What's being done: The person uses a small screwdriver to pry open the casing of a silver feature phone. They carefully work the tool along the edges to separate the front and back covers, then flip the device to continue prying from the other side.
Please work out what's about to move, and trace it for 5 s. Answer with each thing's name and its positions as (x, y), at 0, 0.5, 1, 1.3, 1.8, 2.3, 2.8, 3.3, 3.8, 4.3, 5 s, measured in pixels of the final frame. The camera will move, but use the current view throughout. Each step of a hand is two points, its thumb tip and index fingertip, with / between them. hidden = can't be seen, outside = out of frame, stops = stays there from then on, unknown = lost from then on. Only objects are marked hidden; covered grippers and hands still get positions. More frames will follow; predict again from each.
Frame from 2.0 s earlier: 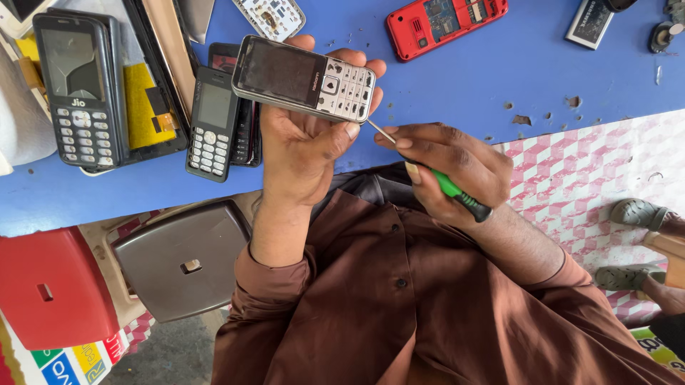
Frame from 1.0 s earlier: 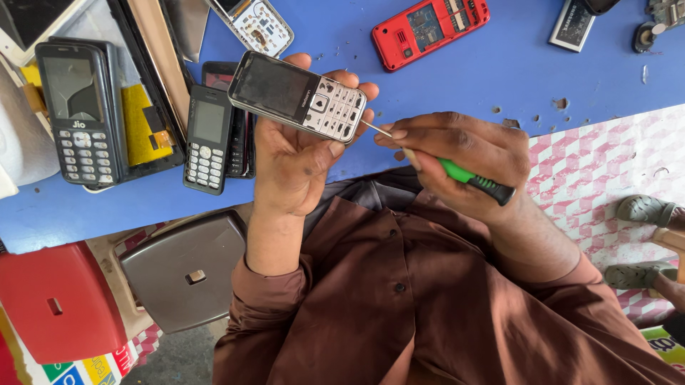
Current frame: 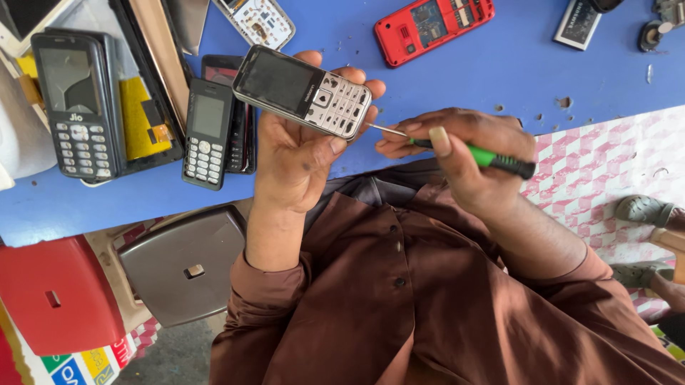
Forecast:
silver feature phone: (302, 92) (303, 90) (302, 92) (303, 92) (303, 91) (303, 91) (305, 96) (306, 100) (311, 105) (309, 107) (295, 103)
green and black screwdriver: (458, 150) (447, 156) (447, 148) (433, 178) (407, 193) (419, 188) (460, 137) (461, 144) (462, 133) (459, 133) (453, 151)
left hand: (344, 143)/(319, 65) (343, 140)/(319, 64) (346, 142)/(322, 67) (346, 141)/(322, 66) (344, 137)/(319, 65) (349, 141)/(321, 66) (349, 150)/(324, 70) (354, 155)/(326, 73) (357, 160)/(331, 78) (355, 159)/(326, 78) (331, 151)/(309, 69)
right hand: (433, 123)/(412, 127) (421, 128)/(404, 132) (404, 131)/(395, 126) (397, 152)/(392, 139) (371, 159)/(380, 149) (388, 161)/(391, 147) (434, 116)/(409, 120) (425, 124)/(414, 122) (440, 122)/(417, 124) (441, 122)/(418, 122) (426, 148)/(426, 136)

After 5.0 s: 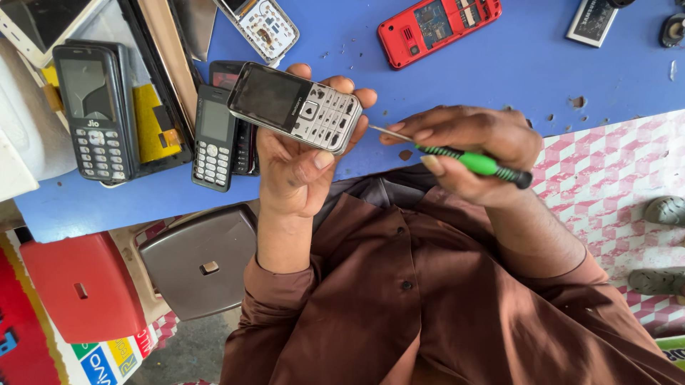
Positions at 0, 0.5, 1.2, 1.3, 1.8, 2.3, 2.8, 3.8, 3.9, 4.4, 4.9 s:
silver feature phone: (295, 108) (300, 106) (300, 111) (299, 112) (302, 117) (311, 126) (320, 133) (329, 91) (325, 88) (329, 86) (330, 84)
green and black screwdriver: (453, 155) (450, 159) (452, 154) (456, 143) (430, 193) (423, 206) (454, 195) (454, 173) (444, 178) (432, 191) (427, 193)
left hand: (330, 155)/(310, 75) (341, 155)/(318, 77) (353, 155)/(326, 87) (353, 155)/(327, 89) (357, 161)/(331, 93) (366, 165)/(336, 97) (359, 187)/(340, 91) (331, 106)/(295, 29) (327, 103)/(290, 30) (329, 100)/(292, 25) (343, 107)/(293, 24)
right hand: (425, 152)/(425, 140) (416, 143)/(417, 137) (409, 133)/(405, 124) (425, 137)/(413, 128) (392, 153)/(390, 147) (392, 149)/(391, 144) (416, 166)/(430, 157) (412, 148)/(433, 144) (409, 149)/(431, 147) (399, 142)/(416, 140) (397, 139)/(414, 145)

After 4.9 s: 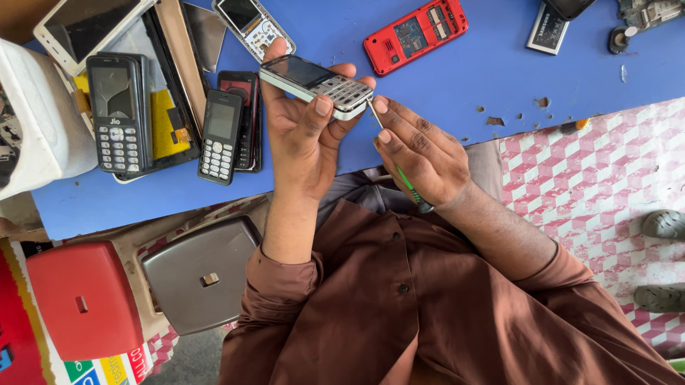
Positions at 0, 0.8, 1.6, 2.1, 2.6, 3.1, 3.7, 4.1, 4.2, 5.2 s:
silver feature phone: (316, 86) (324, 95) (319, 92) (320, 92) (323, 95) (309, 91) (313, 90) (319, 103) (316, 108) (320, 91)
green and black screwdriver: (401, 173) (450, 145) (407, 177) (414, 181) (457, 145) (414, 172) (403, 183) (446, 160) (444, 169) (443, 151)
left hand: (325, 100)/(285, 42) (346, 140)/(290, 46) (343, 125)/(286, 48) (345, 139)/(284, 45) (352, 150)/(290, 42) (333, 130)/(274, 46) (337, 130)/(279, 48) (337, 153)/(287, 49) (331, 160)/(287, 49) (364, 134)/(261, 44)
right hand: (374, 130)/(385, 128) (415, 140)/(423, 129) (381, 135)/(391, 134) (385, 142)/(397, 144) (412, 134)/(424, 127) (375, 140)/(385, 132) (378, 137)/(385, 137) (418, 149)/(424, 140) (414, 153)/(421, 149) (417, 134)/(415, 126)

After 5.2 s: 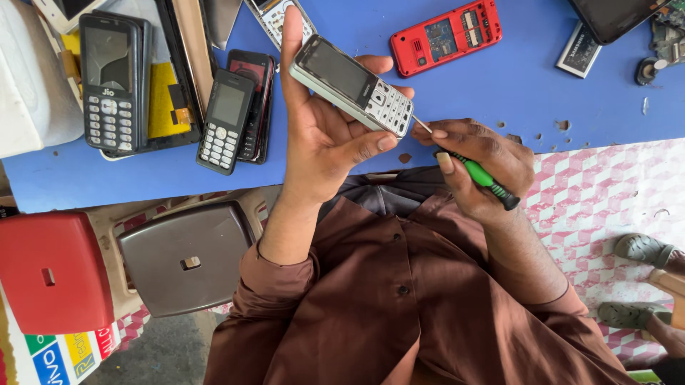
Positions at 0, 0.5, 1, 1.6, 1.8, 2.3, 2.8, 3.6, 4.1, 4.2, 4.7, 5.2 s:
green and black screwdriver: (469, 166) (477, 159) (483, 157) (448, 198) (432, 201) (439, 208) (434, 210) (434, 182) (429, 179) (429, 180) (431, 182) (423, 179)
left hand: (394, 141)/(292, 24) (398, 142)/(298, 21) (389, 151)/(311, 22) (339, 96)/(350, 66) (376, 106)/(349, 60) (388, 107)/(331, 52) (392, 140)/(325, 39) (378, 136)/(321, 46) (374, 134)/(315, 37) (374, 134)/(315, 39) (365, 148)/(313, 57) (361, 137)/(332, 63)
right hand: (443, 145)/(443, 136) (452, 138)/(447, 130) (457, 148)/(450, 135) (407, 164)/(419, 165) (400, 171)/(407, 171) (403, 168)/(409, 170) (403, 164)/(405, 167) (412, 161)/(409, 151) (404, 160)/(402, 149) (403, 162)/(404, 150) (401, 164)/(402, 152) (393, 165)/(393, 151)

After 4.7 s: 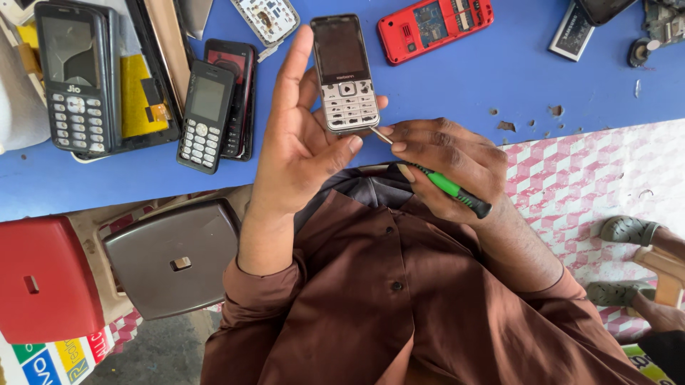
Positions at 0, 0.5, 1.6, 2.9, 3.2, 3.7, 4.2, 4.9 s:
silver feature phone: (345, 74) (346, 74) (337, 63) (338, 57) (329, 53) (324, 53) (330, 56) (347, 64)
green and black screwdriver: (432, 176) (424, 174) (403, 177) (404, 176) (398, 176) (387, 180) (410, 172) (427, 164)
left hand: (362, 141)/(305, 43) (357, 130)/(326, 49) (336, 124)/(311, 46) (341, 121)/(323, 47) (344, 117)/(316, 45) (334, 115)/(306, 42) (331, 119)/(312, 44) (340, 125)/(327, 53)
right hand: (400, 157)/(402, 145) (391, 159)/(392, 145) (378, 162)/(373, 145) (379, 165)/(376, 144) (375, 165)/(372, 145) (371, 164)/(365, 147) (389, 153)/(387, 137) (407, 142)/(399, 131)

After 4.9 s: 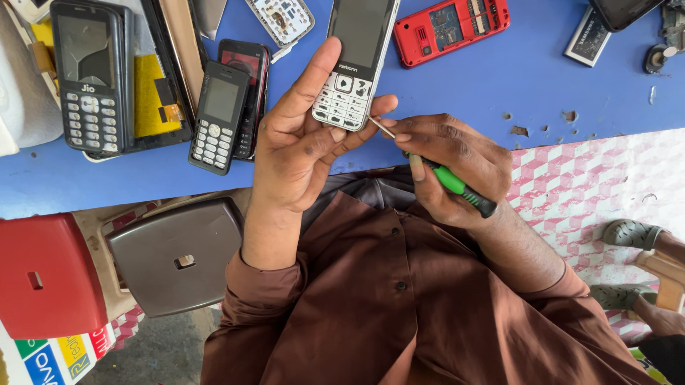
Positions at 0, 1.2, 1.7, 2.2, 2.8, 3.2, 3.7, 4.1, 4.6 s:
silver feature phone: (354, 64) (358, 66) (360, 63) (355, 59) (348, 55) (341, 53) (331, 50) (351, 61) (307, 96)
green and black screwdriver: (437, 170) (432, 172) (441, 152) (427, 164) (428, 161) (402, 172) (392, 180) (421, 167) (414, 184)
left hand: (346, 127)/(333, 53) (346, 131)/(337, 53) (346, 130)/(339, 51) (341, 126)/(335, 47) (333, 125)/(329, 45) (329, 127)/(323, 46) (333, 120)/(285, 27) (342, 130)/(323, 39) (263, 67)/(312, 51)
right hand: (416, 146)/(407, 135) (397, 148)/(390, 134) (407, 137)/(395, 125) (395, 142)/(388, 131) (402, 146)/(390, 122) (376, 139)/(370, 120) (376, 140)/(360, 126) (387, 137)/(389, 128) (396, 194)/(380, 163)

